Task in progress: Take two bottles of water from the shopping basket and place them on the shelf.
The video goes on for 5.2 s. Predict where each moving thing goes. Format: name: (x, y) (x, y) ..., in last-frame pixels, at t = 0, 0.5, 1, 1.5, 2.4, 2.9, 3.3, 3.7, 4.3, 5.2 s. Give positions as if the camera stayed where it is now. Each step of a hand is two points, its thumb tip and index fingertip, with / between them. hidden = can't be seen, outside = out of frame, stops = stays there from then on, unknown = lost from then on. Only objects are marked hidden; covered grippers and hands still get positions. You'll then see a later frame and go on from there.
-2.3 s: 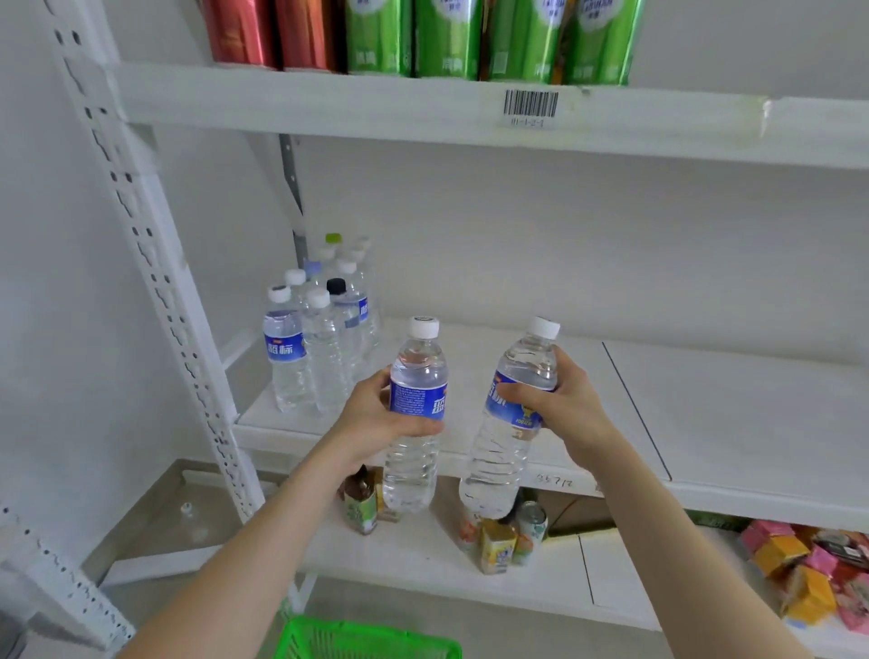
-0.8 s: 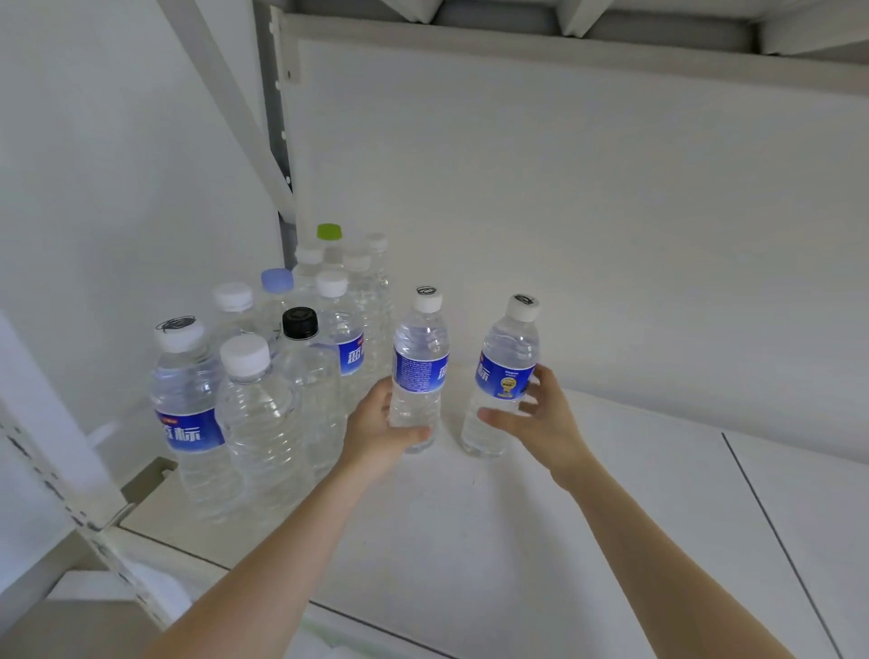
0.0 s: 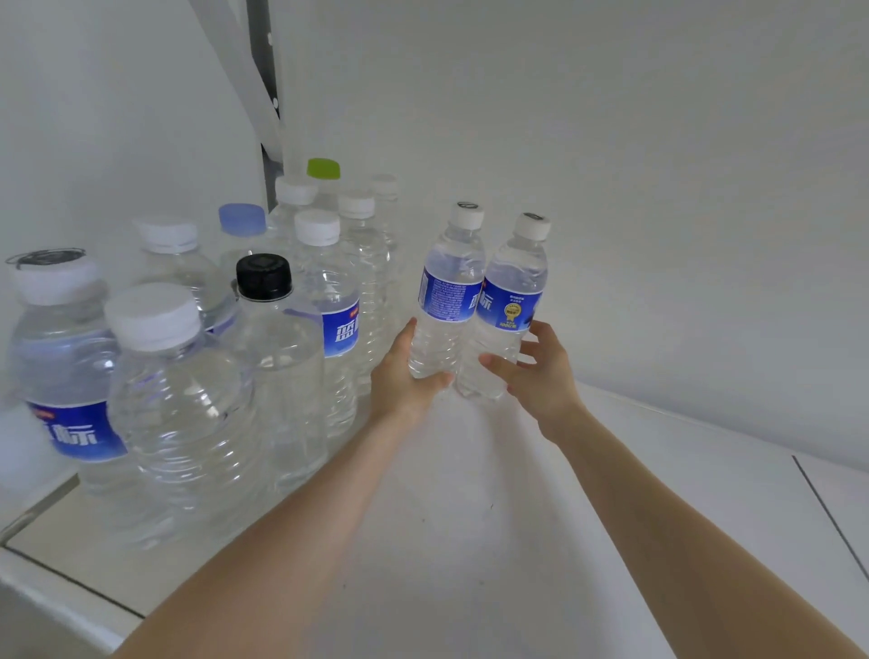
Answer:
left hand: (454, 376)/(415, 319) (451, 367)/(412, 313) (427, 405)/(402, 364) (406, 604)/(388, 524) unknown
right hand: (480, 353)/(510, 324) (480, 349)/(508, 318) (516, 391)/(542, 356) (526, 575)/(551, 498) unknown

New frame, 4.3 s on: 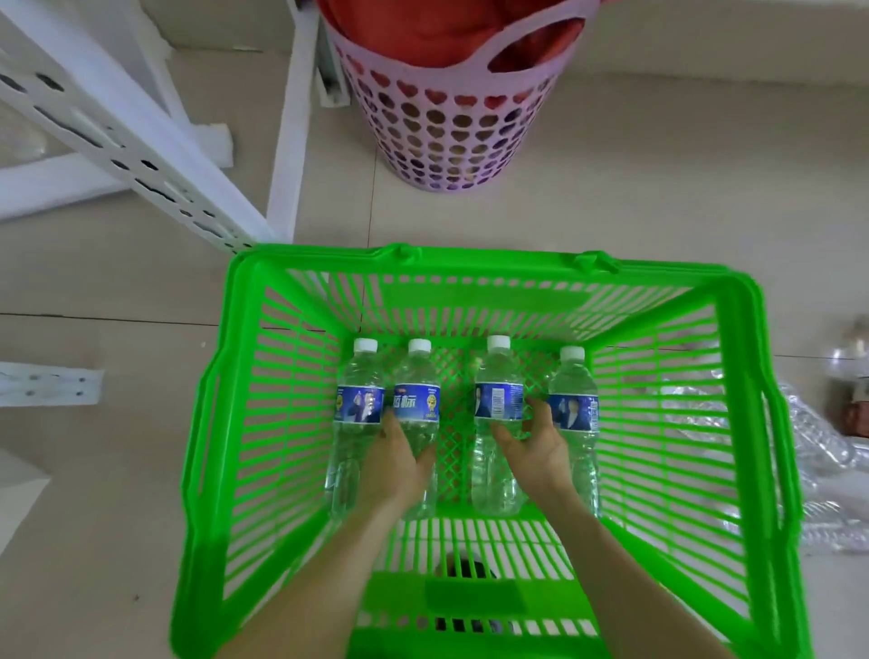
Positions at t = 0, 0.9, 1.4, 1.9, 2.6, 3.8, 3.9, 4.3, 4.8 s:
blue-label water bottle: (414, 427) (418, 443) (381, 482) hidden hidden hidden hidden hidden hidden
blue-label water bottle: (498, 424) (520, 439) (585, 504) hidden hidden hidden hidden hidden hidden
left hand: (435, 441)/(385, 403) (449, 455)/(422, 431) (431, 509)/(380, 458) unknown
right hand: (492, 424)/(528, 401) (495, 416)/(517, 407) (541, 469)/(569, 434) unknown

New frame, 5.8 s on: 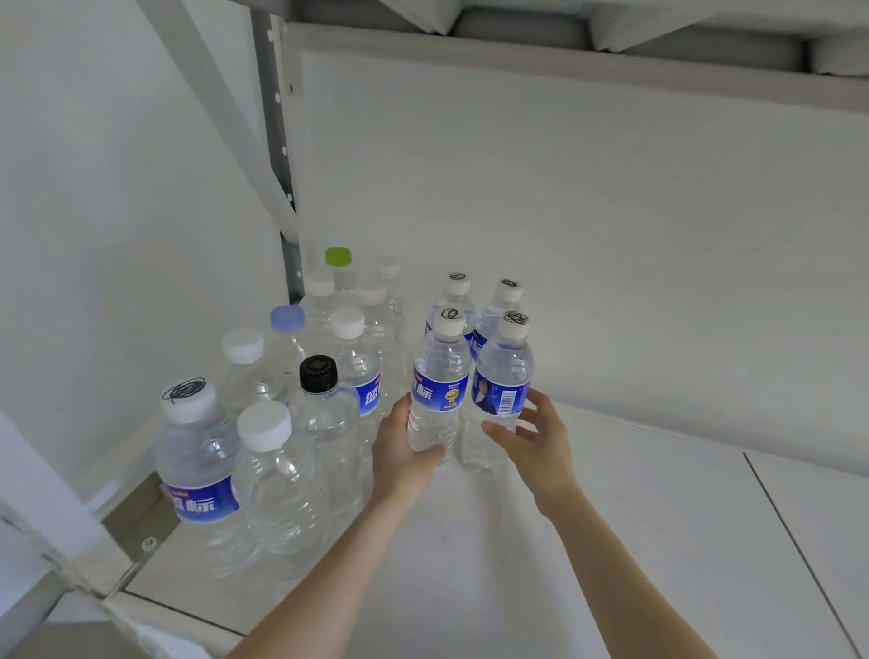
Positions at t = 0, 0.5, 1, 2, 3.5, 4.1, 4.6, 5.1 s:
left hand: (451, 448)/(421, 396) (447, 435)/(416, 382) (425, 457)/(410, 405) outside outside outside outside outside
right hand: (482, 422)/(509, 387) (473, 411)/(507, 379) (492, 425)/(521, 395) outside outside outside outside outside

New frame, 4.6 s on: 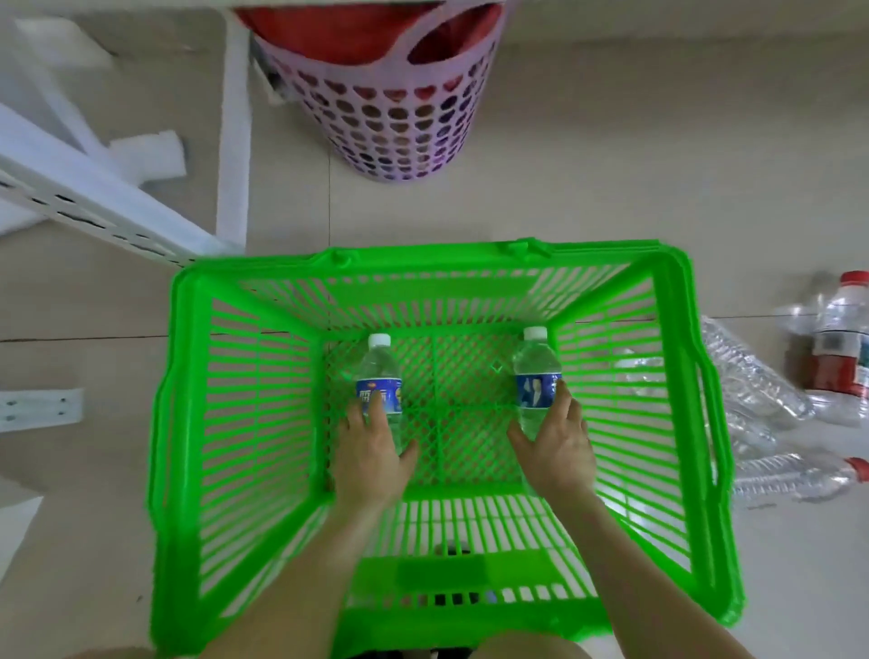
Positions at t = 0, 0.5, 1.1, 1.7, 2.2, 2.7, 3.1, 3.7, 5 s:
blue-label water bottle: (379, 412) (376, 416) (353, 427) hidden hidden hidden hidden hidden hidden
blue-label water bottle: (538, 405) (537, 409) (526, 417) outside hidden hidden hidden hidden hidden
left hand: (418, 444)/(376, 397) (406, 423)/(371, 410) (397, 435)/(357, 402) outside/(234, 611) unknown
right hand: (507, 424)/(560, 389) (513, 408)/(567, 381) (502, 413)/(554, 380) (697, 623)/(839, 521) unknown

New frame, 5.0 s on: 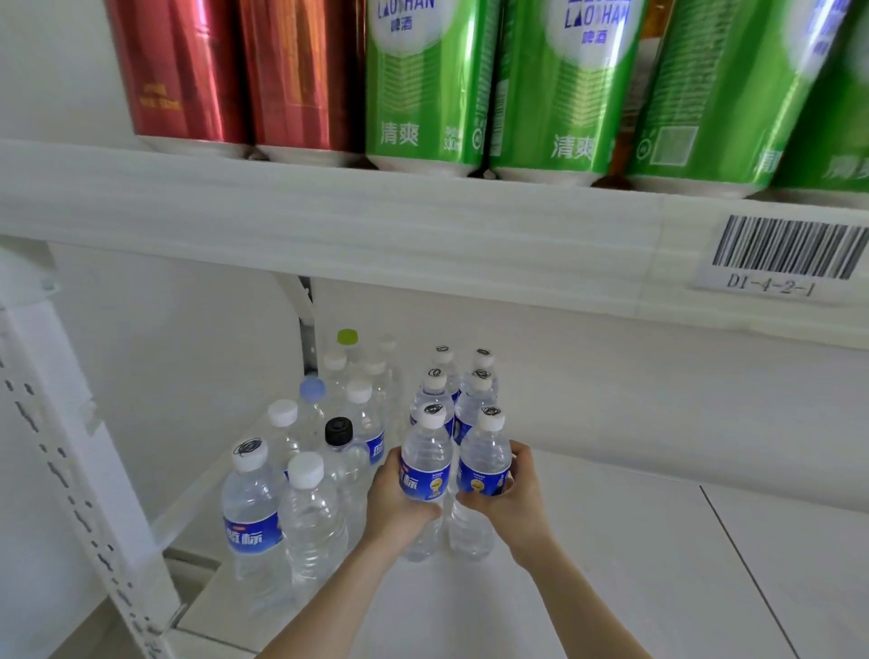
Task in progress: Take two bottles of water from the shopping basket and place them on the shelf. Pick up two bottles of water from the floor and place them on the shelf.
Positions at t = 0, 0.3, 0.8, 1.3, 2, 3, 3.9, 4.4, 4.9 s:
blue-label water bottle: (481, 482) (479, 487) (472, 472) stops
left hand: (443, 513)/(424, 460) (443, 534)/(414, 477) (436, 525)/(407, 470) (432, 524)/(404, 457) (420, 639)/(416, 585) outside unknown
right hand: (460, 502)/(490, 453) (460, 513)/(487, 464) (454, 495)/(481, 452) (453, 495)/(482, 451) (504, 622)/(529, 563) outside unknown

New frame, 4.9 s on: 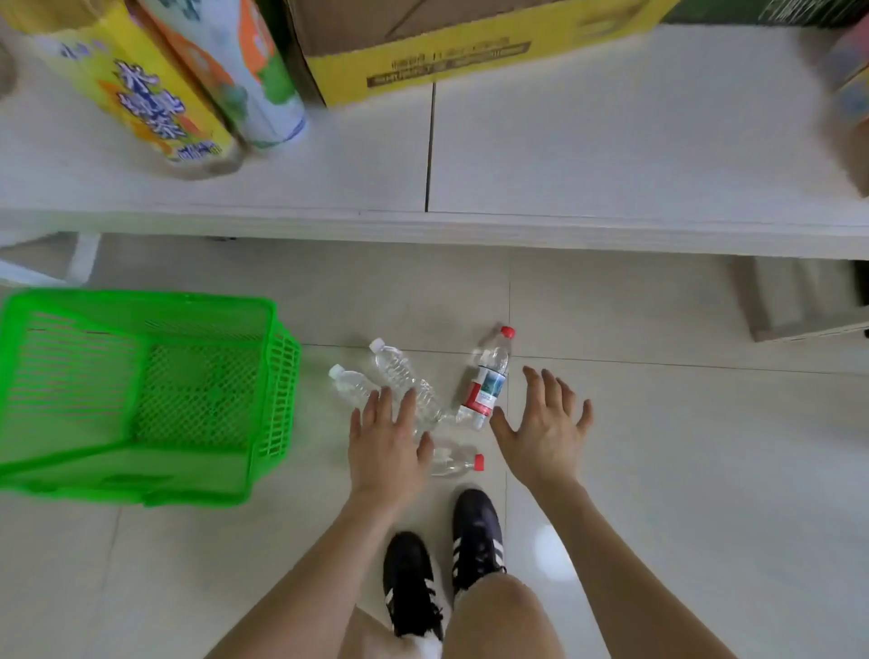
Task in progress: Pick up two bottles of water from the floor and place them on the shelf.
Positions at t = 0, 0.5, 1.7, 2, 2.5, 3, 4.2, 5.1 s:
unlabeled white-cap water bottle: (405, 380) (410, 380) (429, 378) (426, 398) (393, 470) hidden hidden hidden
red-label red-cap water bottle: (485, 380) (485, 379) (525, 375) (538, 387) (615, 454) hidden hidden hidden
left hand: (425, 446)/(407, 401) (427, 388)/(390, 371) (446, 374)/(421, 367) (445, 395)/(410, 381) (447, 476)/(359, 407) unknown
right hand: (495, 404)/(528, 372) (476, 381)/(507, 362) (514, 367)/(546, 354) (525, 379)/(566, 359) (576, 444)/(662, 371) unknown

